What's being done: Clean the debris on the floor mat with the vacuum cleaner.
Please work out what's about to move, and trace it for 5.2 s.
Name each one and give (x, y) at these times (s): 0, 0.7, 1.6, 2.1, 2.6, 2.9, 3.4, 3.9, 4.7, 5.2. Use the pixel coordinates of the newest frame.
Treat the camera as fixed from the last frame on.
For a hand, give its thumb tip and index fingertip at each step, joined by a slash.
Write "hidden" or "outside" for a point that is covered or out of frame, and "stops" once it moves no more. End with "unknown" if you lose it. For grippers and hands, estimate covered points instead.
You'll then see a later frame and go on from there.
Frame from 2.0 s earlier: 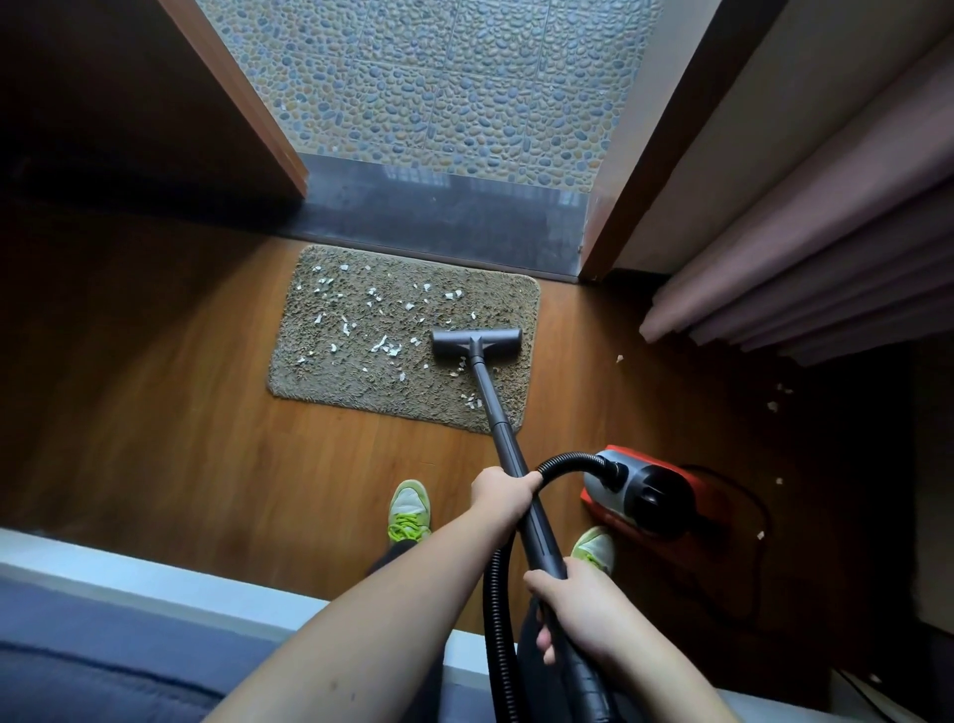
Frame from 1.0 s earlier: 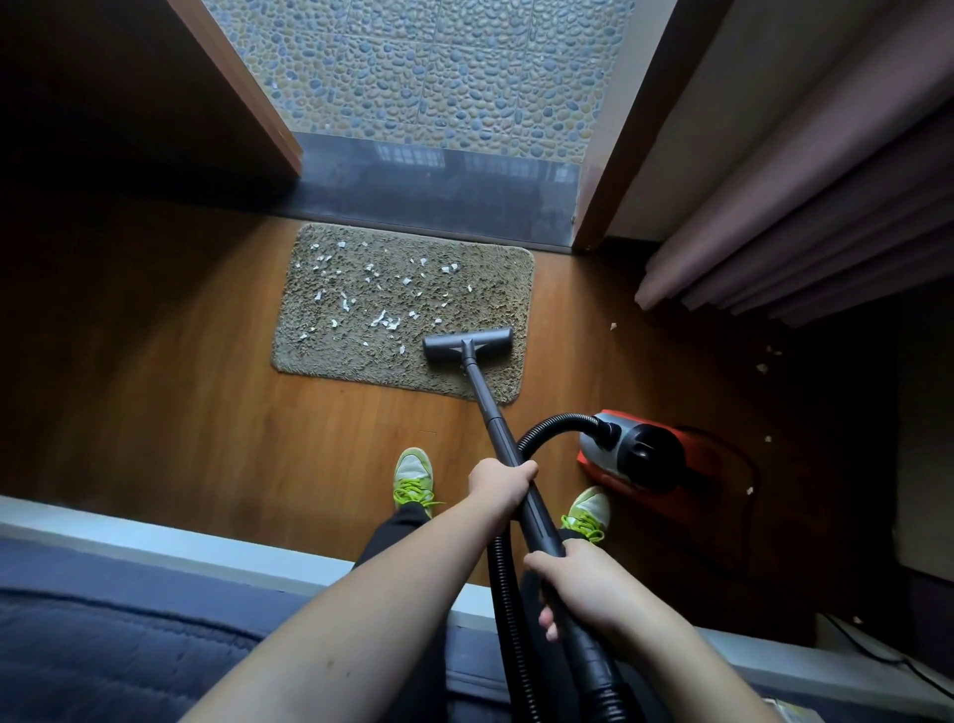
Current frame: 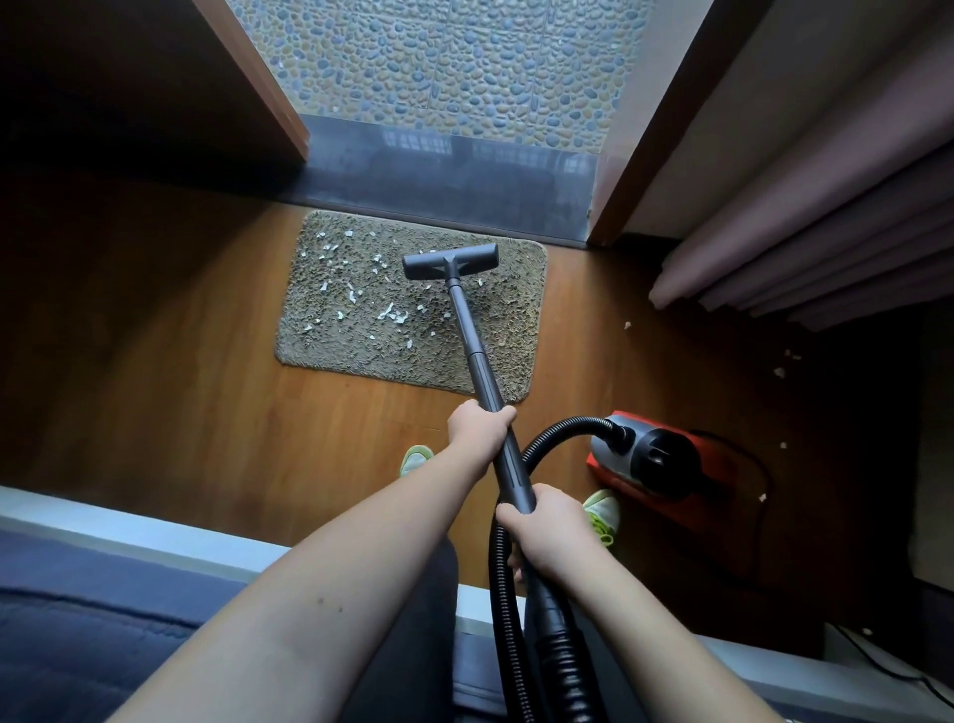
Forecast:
black vacuum wand with floor nozzle: (481, 373) (427, 325) (430, 322) (488, 345) (516, 357) (489, 355) (418, 345) (374, 345) (384, 342) (423, 357)
left hand: (513, 410)/(501, 415) (452, 355)/(436, 357) (465, 356)/(450, 357) (531, 375)/(522, 384) (563, 370)/(557, 381) (538, 370)/(531, 382) (467, 361)/(461, 371) (424, 360)/(422, 370) (438, 358)/(435, 370) (478, 370)/(474, 382)
right hand: (505, 508)/(511, 512) (443, 417)/(461, 439) (465, 413)/(480, 430) (554, 431)/(572, 450) (614, 426)/(628, 430) (584, 423)/(604, 428) (498, 406)/(523, 413) (448, 400)/(471, 407) (460, 402)/(479, 412) (502, 420)/(518, 430)

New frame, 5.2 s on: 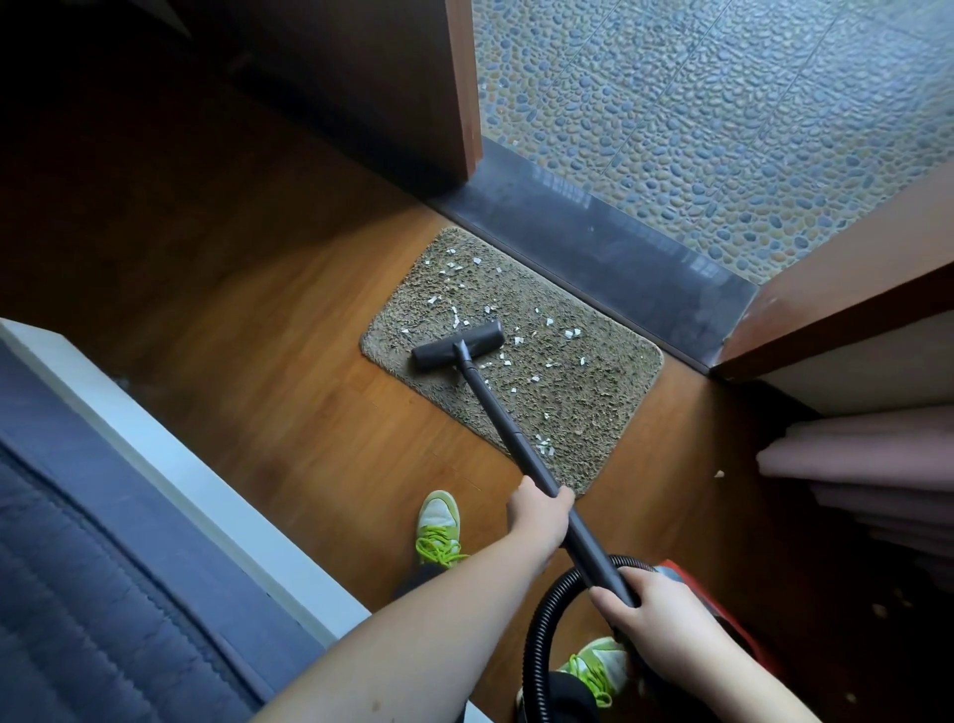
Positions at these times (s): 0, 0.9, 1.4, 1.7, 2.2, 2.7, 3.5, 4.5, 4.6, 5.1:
black vacuum wand with floor nozzle: (520, 449) (490, 407) (473, 381) (469, 371) (467, 351) (460, 327) (461, 331) (462, 395) (463, 403) (465, 417)
left hand: (570, 487)/(556, 493) (530, 441)/(517, 448) (511, 418)/(500, 422) (503, 409)/(493, 414) (496, 390)/(488, 394) (488, 363)/(479, 366) (487, 370)/(477, 373) (492, 435)/(481, 433) (492, 442)/(479, 439) (496, 457)/(482, 452)
right hand: (588, 581)/(599, 598) (537, 525)/(554, 549) (508, 491)/(523, 516) (500, 476)/(515, 501) (484, 453)/(496, 476) (468, 419)/(481, 441) (471, 427)/(483, 451) (484, 510)/(496, 534) (484, 520)/(499, 545) (488, 542)/(502, 567)

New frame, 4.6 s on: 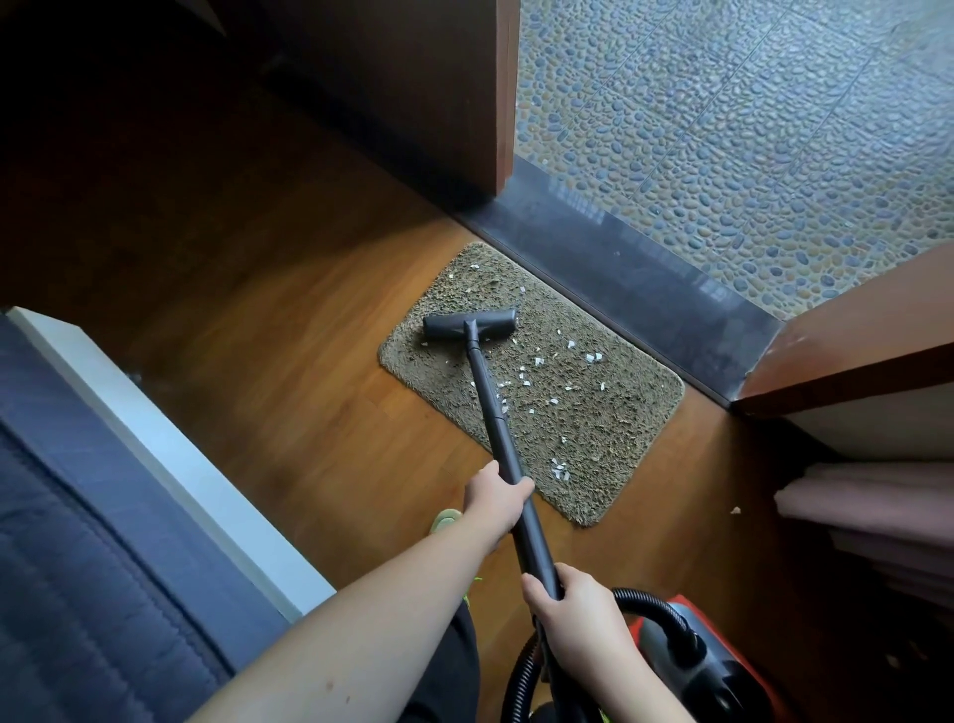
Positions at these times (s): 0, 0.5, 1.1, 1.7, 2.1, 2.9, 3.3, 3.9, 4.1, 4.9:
black vacuum wand with floor nozzle: (501, 435) (503, 451) (497, 417) (500, 379) (499, 364) (493, 342) (492, 333) (504, 368) (504, 376) (490, 375)
left hand: (526, 476)/(511, 470) (530, 492)/(513, 484) (524, 456)/(513, 452) (526, 420)/(517, 422) (523, 406)/(515, 407) (516, 380)/(506, 385) (515, 372)/(504, 376) (527, 408)/(517, 409) (528, 417)/(517, 418) (514, 415)/(497, 411)
right hand: (526, 565)/(539, 592) (528, 588)/(543, 616) (517, 540)/(530, 567) (518, 490)/(530, 516) (516, 473)/(527, 496) (498, 435)/(512, 459) (500, 428)/(509, 450) (519, 474)/(531, 500) (518, 486)/(531, 514) (506, 486)/(522, 512)

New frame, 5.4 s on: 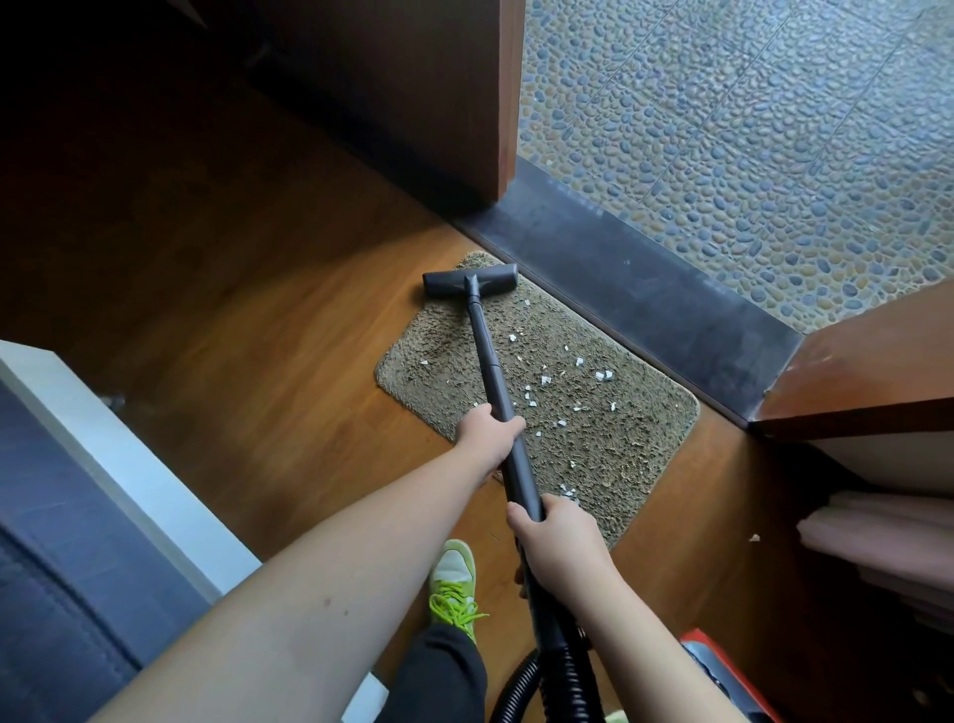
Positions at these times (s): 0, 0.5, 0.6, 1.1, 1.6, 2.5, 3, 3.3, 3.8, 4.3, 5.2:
black vacuum wand with floor nozzle: (495, 383) (503, 405) (507, 415) (524, 478) (534, 504) (468, 498) (503, 556) (511, 575) (524, 580) (527, 511) (560, 575)
left hand: (523, 420)/(512, 423) (532, 443)/(514, 442) (531, 456)/(517, 458) (553, 516)/(527, 510) (557, 545)/(538, 541) (501, 523)/(484, 518) (545, 586)/(519, 576) (549, 607)/(517, 590) (564, 617)/(526, 594) (563, 549)/(544, 546) (593, 613)/(559, 593)
right hand: (506, 499)/(518, 523) (514, 534)/(531, 558) (518, 552)/(535, 574) (554, 640)/(571, 664) (545, 683)/(566, 660) (510, 659)/(526, 661) outside outside outside (572, 697)/(580, 698) outside

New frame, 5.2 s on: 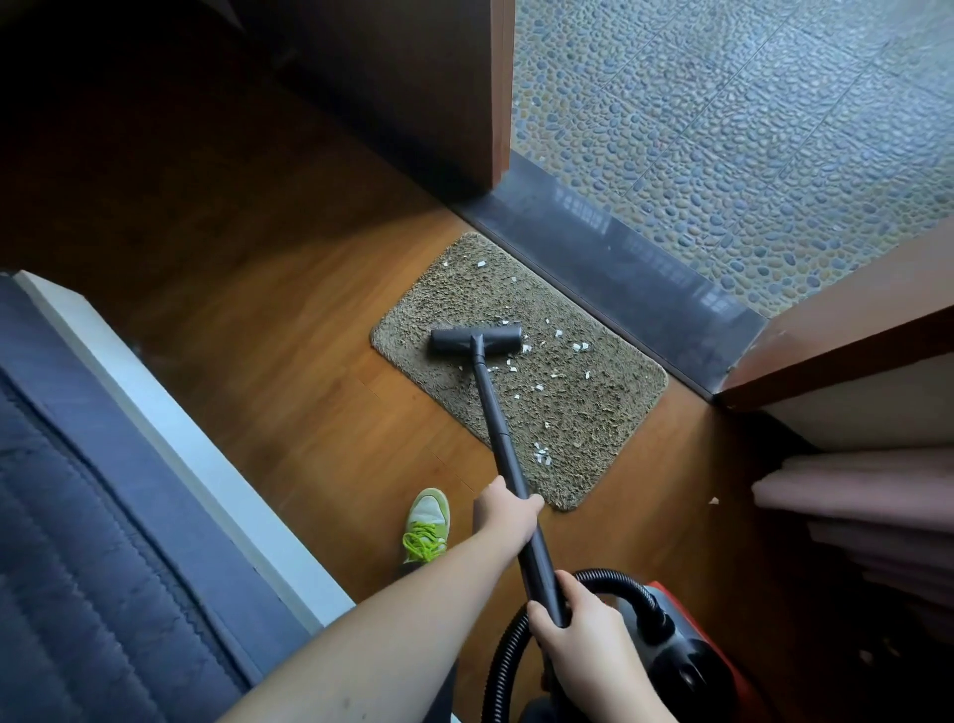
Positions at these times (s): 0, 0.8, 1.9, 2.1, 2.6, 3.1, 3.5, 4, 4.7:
black vacuum wand with floor nozzle: (505, 452) (523, 411) (527, 449) (530, 464) (536, 474) (532, 438) (537, 432) (536, 449) (559, 501)
left hand: (534, 494)/(509, 485) (549, 451)/(531, 445) (553, 493)/(536, 487) (555, 509)/(529, 493) (560, 519)/(535, 505) (558, 481)/(540, 475) (561, 474)/(544, 471) (565, 493)/(545, 488) (586, 547)/(543, 521)
right hand: (530, 599)/(541, 586) (537, 539)/(546, 546) (542, 595)/(547, 582) (547, 616)/(553, 599) (547, 632)/(550, 609) (542, 578)/(556, 576) (549, 566)/(559, 573) (535, 583)/(554, 571) (566, 661)/(586, 631)

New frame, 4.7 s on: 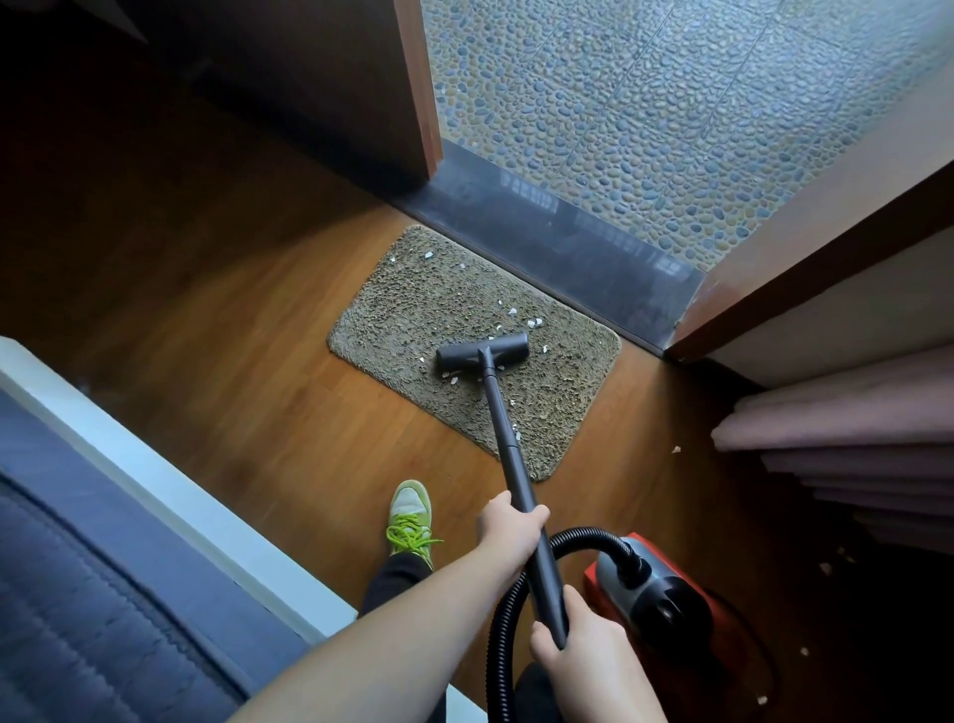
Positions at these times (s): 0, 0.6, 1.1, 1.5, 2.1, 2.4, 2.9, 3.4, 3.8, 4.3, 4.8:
black vacuum wand with floor nozzle: (514, 465) (510, 441) (513, 446) (523, 480) (539, 505) (541, 510) (524, 481) (527, 482) (541, 507) (503, 467) (480, 442)
left hand: (545, 504)/(506, 488) (538, 478)/(516, 472) (543, 485)/(524, 479) (556, 513)/(541, 517) (577, 533)/(552, 529) (580, 544)/(556, 538) (561, 507)/(539, 506) (563, 511)/(545, 507) (577, 538)/(544, 530) (538, 492)/(511, 489) (515, 466)/(494, 465)
right hand: (529, 605)/(548, 578) (528, 569)/(539, 562) (537, 579)/(544, 574) (560, 625)/(569, 629) (608, 654)/(612, 648) (614, 669)/(615, 650) (582, 612)/(590, 613) (592, 614)/(595, 611) (616, 660)/(616, 638) (561, 591)/(570, 593) (531, 557)/(546, 567)

